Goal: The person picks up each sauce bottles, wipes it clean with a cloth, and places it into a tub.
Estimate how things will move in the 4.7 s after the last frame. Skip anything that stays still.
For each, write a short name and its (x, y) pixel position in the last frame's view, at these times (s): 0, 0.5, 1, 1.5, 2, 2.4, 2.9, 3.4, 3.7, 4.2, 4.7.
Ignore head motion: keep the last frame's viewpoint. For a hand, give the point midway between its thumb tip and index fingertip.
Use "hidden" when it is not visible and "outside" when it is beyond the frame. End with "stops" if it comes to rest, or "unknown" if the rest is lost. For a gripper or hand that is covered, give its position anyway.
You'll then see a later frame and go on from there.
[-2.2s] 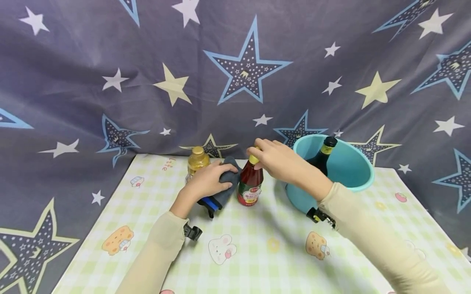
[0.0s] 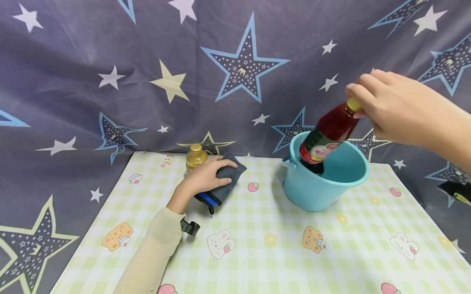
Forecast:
red sauce bottle with yellow cap: (330, 134) (346, 154) (345, 160) (339, 165) (337, 167) (337, 168) (339, 168) stops
dark gray and blue cloth: (221, 181) (221, 181) (222, 182) (223, 183) (223, 184) (223, 184) (224, 183) (225, 177) (211, 163) (164, 142) (158, 144)
left hand: (229, 174) (229, 174) (230, 176) (231, 176) (231, 177) (231, 176) (231, 176) (233, 169) (220, 153) (169, 127) (161, 127)
right hand: (353, 105) (359, 133) (353, 139) (341, 148) (338, 155) (337, 156) (337, 159) (334, 158) (308, 143) (227, 135) (187, 148)

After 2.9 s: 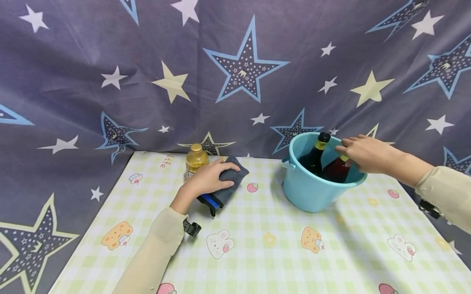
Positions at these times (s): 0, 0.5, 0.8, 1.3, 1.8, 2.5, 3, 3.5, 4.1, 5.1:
small yellow oil bottle: (197, 163) (197, 163) (197, 163) (197, 163) (197, 163) (196, 166) (210, 159) (238, 169) (244, 179) (245, 178)
dark gray and blue cloth: (224, 183) (225, 177) (211, 163) (165, 142) (159, 144) (161, 145) (174, 148) (201, 157) (214, 164) (216, 165)
left hand: (231, 176) (232, 169) (220, 154) (170, 128) (162, 128) (165, 129) (178, 133) (208, 145) (221, 153) (223, 154)
right hand: (335, 161) (333, 159) (307, 144) (227, 136) (188, 149) (188, 153) (204, 148) (230, 157) (236, 169) (234, 166)

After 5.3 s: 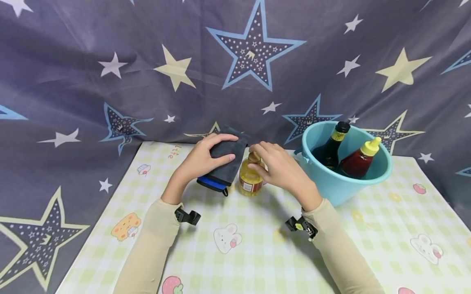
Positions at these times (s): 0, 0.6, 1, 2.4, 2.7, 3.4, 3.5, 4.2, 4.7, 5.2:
dark gray and blue cloth: (224, 159) (229, 163) (231, 164) (226, 169) (225, 170) (224, 171) (223, 171) (221, 174) (220, 180) (220, 173)
left hand: (231, 148) (237, 151) (238, 151) (236, 158) (235, 160) (232, 161) (232, 161) (231, 166) (231, 172) (228, 165)

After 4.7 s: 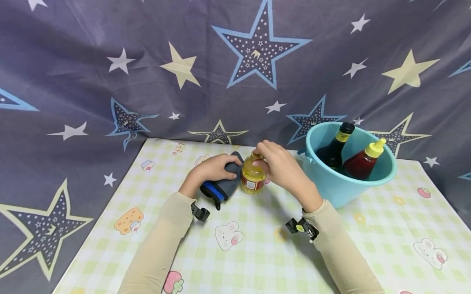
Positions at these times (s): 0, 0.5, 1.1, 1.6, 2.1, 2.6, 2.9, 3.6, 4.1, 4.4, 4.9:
dark gray and blue cloth: (223, 178) (223, 171) (228, 157) (233, 161) (234, 162) (232, 165) (230, 165) (229, 164) (225, 173) (223, 178) (224, 171)
left hand: (234, 170) (231, 163) (235, 144) (240, 149) (243, 152) (241, 155) (240, 156) (240, 155) (235, 165) (234, 171) (233, 163)

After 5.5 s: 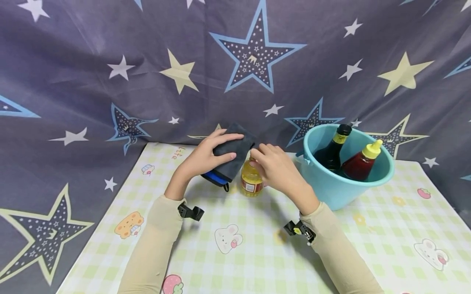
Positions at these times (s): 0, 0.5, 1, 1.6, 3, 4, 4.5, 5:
dark gray and blue cloth: (227, 156) (234, 161) (233, 163) (228, 168) (222, 179) (224, 163) stops
left hand: (234, 146) (241, 152) (240, 154) (237, 158) (232, 171) (231, 153) (232, 156) (232, 159)

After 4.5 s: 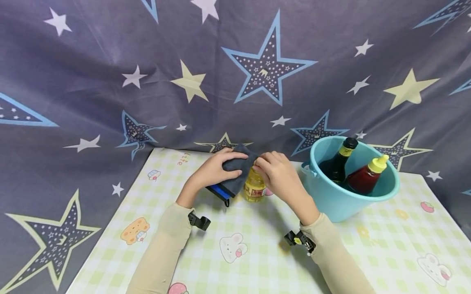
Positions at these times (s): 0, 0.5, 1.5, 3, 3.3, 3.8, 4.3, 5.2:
dark gray and blue cloth: (233, 173) (232, 175) (231, 177) (227, 179) (223, 164) (233, 168) (237, 172) (231, 176)
left hand: (240, 164) (239, 167) (239, 167) (234, 172) (229, 155) (238, 159) (243, 163) (239, 168)

